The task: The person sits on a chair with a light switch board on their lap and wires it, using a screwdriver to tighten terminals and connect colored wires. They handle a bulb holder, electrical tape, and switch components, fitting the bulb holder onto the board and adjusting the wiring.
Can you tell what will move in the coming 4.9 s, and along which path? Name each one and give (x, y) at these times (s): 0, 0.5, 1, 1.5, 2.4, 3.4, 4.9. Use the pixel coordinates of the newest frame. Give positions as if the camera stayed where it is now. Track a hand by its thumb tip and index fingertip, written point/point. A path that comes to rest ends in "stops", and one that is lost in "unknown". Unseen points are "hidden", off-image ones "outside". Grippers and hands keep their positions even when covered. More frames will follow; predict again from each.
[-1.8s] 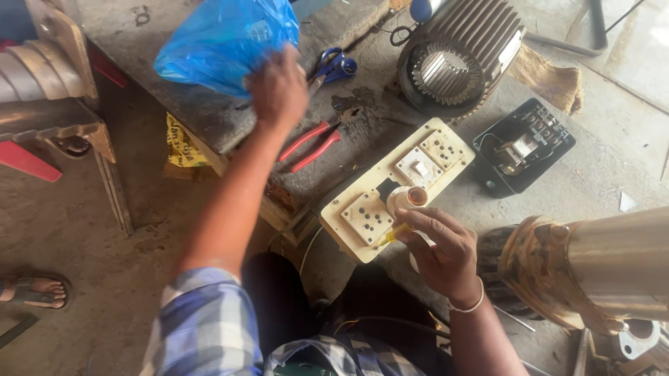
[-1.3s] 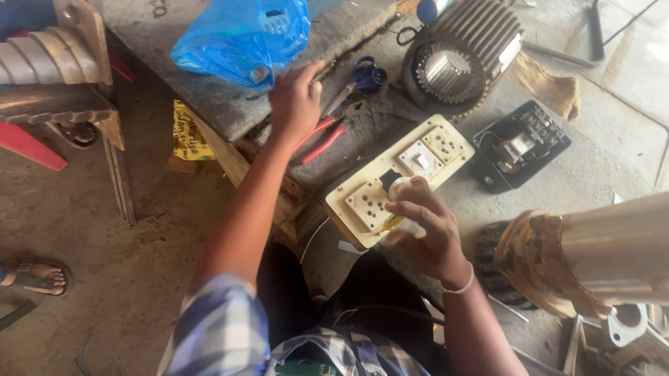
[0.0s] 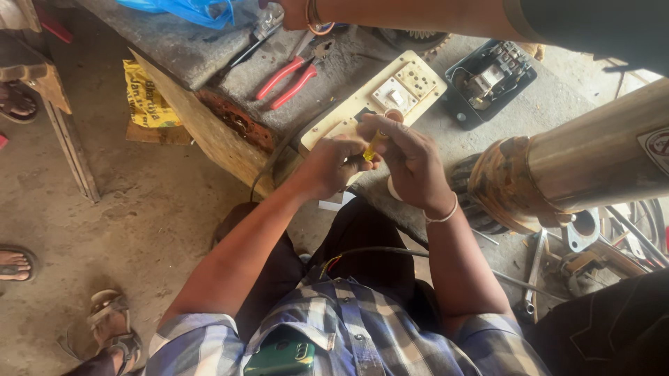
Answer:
yellow screwdriver: (372, 149) (377, 142) (372, 150) (373, 160) (383, 169) (343, 112) (336, 130)
left hand: (375, 168)/(375, 152) (375, 173)/(364, 154) (375, 173)/(364, 153) (357, 181)/(358, 168) (363, 191)/(360, 182) (322, 122)/(325, 114) (334, 149)/(334, 131)
right hand: (374, 144)/(368, 117) (369, 149)/(366, 119) (372, 149)/(368, 122) (376, 163)/(369, 137) (391, 169)/(395, 145) (336, 118)/(344, 85) (359, 71)/(345, 107)

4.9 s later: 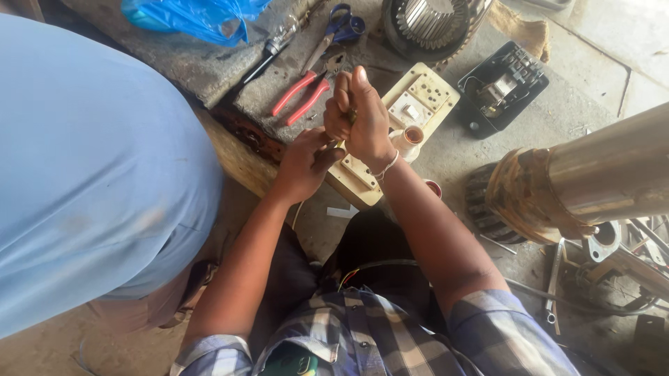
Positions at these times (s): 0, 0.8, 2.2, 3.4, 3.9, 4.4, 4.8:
yellow screwdriver: (343, 134) (339, 127) (340, 121) (470, 87) (471, 88) (470, 93) (452, 97)
left hand: (341, 153)/(340, 135) (339, 137)/(340, 128) (340, 152)/(334, 133) (316, 119)/(308, 117) (309, 120)/(312, 111) (428, 104)/(435, 97) (447, 113)/(451, 106)
right hand: (365, 75)/(351, 110) (342, 99)/(331, 86) (343, 122)/(333, 90) (466, 83)/(485, 59) (467, 84)/(488, 61) (469, 87)/(489, 66) (482, 63)/(476, 63)

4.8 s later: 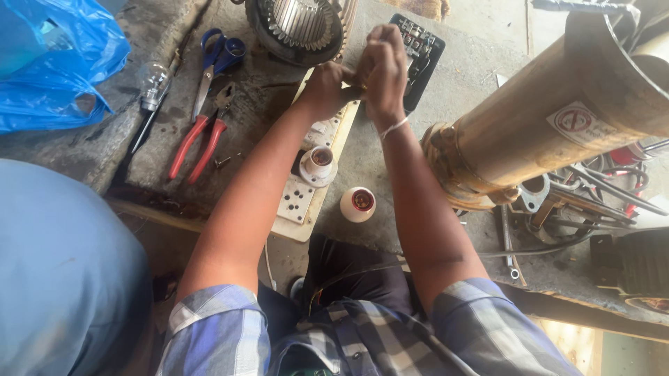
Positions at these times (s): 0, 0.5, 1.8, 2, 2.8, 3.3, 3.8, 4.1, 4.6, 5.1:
yellow screwdriver: (361, 78) (362, 79) (362, 70) (363, 72) (365, 68) (362, 68) (361, 68) (363, 66) (363, 61) (386, 38)
left hand: (364, 94)/(365, 85) (363, 98)/(357, 94) (360, 93)/(359, 83) (360, 96)/(358, 80) (355, 95)/(353, 89) (360, 95)/(356, 81) (352, 103)/(349, 87) (351, 105)/(353, 100) (361, 103)/(370, 93) (366, 78)/(359, 71)
right hand: (375, 36)/(370, 38) (363, 56)/(366, 47) (360, 65)/(359, 31) (356, 65)/(360, 36) (351, 72)/(354, 38) (356, 67)/(359, 37) (362, 55)/(356, 30) (362, 58)/(358, 27) (371, 64)/(362, 39) (389, 38)/(395, 8)

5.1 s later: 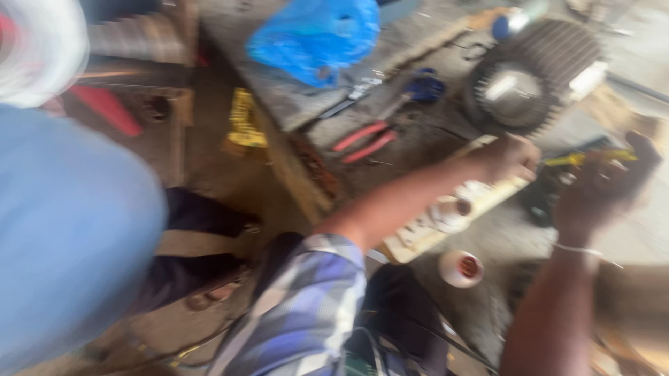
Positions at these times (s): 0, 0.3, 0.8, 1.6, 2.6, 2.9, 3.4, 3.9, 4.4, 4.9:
yellow screwdriver: (585, 159) (579, 160) (528, 133) (518, 127) (495, 134) (503, 132) (499, 135) (497, 137) (501, 135) (508, 127)
left hand: (537, 180)/(533, 170) (426, 150)/(426, 145) (490, 138)/(499, 131) (491, 142)/(498, 138) (498, 147)/(494, 140) (505, 146)/(506, 133) (502, 149)/(503, 137) stops
right hand: (589, 161)/(614, 140) (585, 163)/(616, 141) (524, 130)/(544, 107) (510, 124)/(534, 104) (502, 109)/(515, 126) (504, 130)/(503, 124) (511, 129)/(509, 129) (518, 135)/(519, 134) (499, 128)/(525, 128) (503, 134)/(515, 123)

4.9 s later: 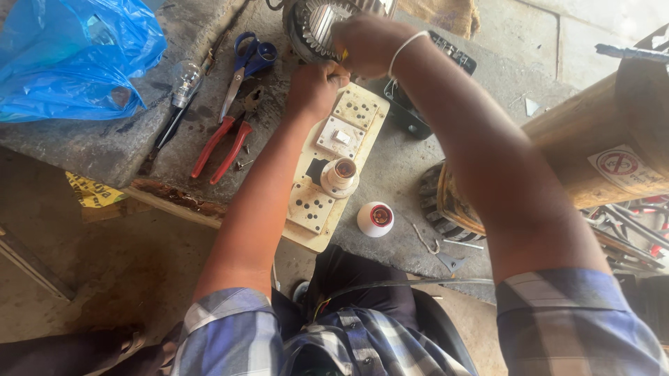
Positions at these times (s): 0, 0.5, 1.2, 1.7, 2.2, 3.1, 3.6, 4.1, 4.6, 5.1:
yellow screwdriver: (343, 57) (338, 70) (341, 69) (341, 66) (339, 68) (386, 54) (436, 195) (427, 207) (420, 217) (414, 226)
left hand: (349, 78)/(346, 73) (353, 77)/(341, 68) (349, 78)/(343, 71) (349, 73)/(346, 64) (351, 73)/(343, 68) (338, 87)/(336, 85) (335, 81)/(318, 85) (326, 82)/(318, 81) (316, 69)/(312, 60) (295, 77)/(298, 69)
right hand: (342, 66)/(347, 51) (339, 71)/(345, 44) (345, 56)/(342, 54) (347, 63)/(338, 53) (341, 70)/(342, 53) (393, 58)/(403, 47) (434, 194)/(447, 188) (407, 220)/(406, 212) (363, 236)/(376, 194) (394, 228)/(412, 199)

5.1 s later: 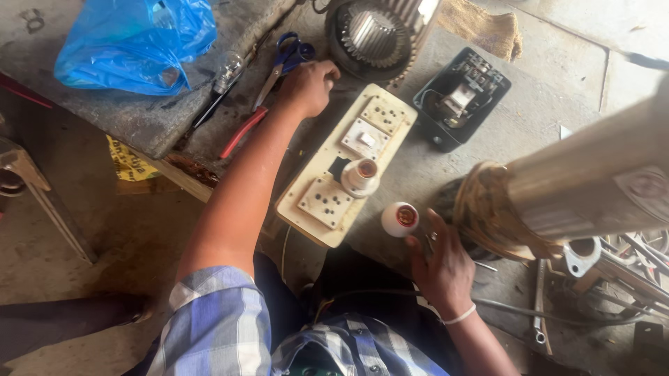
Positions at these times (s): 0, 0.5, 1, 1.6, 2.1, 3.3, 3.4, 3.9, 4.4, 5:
yellow screwdriver: (431, 240) (447, 250) (436, 249) (439, 248) (434, 248) (406, 142) (409, 139) (436, 173) hidden hidden
cream switchboard panel with sockets and bulb holder: (347, 165) (347, 165) (347, 165) (352, 140) (320, 115) (337, 143) (341, 134) (418, 124) (462, 125) (432, 154)
rectangular wooden box: hidden hidden hidden (320, 211) (320, 211) (320, 211) (320, 211) (320, 211) (337, 188) (339, 188)
left hand: (332, 83)/(336, 76) (363, 100)/(369, 100) (322, 163)/(329, 133) (313, 199)/(316, 173) (265, 129)/(272, 102) (330, 168)/(350, 146) (325, 175)/(328, 132) (268, 201)/(265, 185) (306, 224)/(310, 211) (377, 278)/(360, 205)
right hand: (410, 240)/(431, 213) (442, 251)/(453, 224) (415, 246)/(440, 215) (438, 247)/(455, 210) (440, 235)/(448, 201) (381, 124)/(376, 108) (389, 121)/(383, 107) (459, 112)/(443, 106) (500, 107)/(471, 106) (470, 132)/(442, 135)

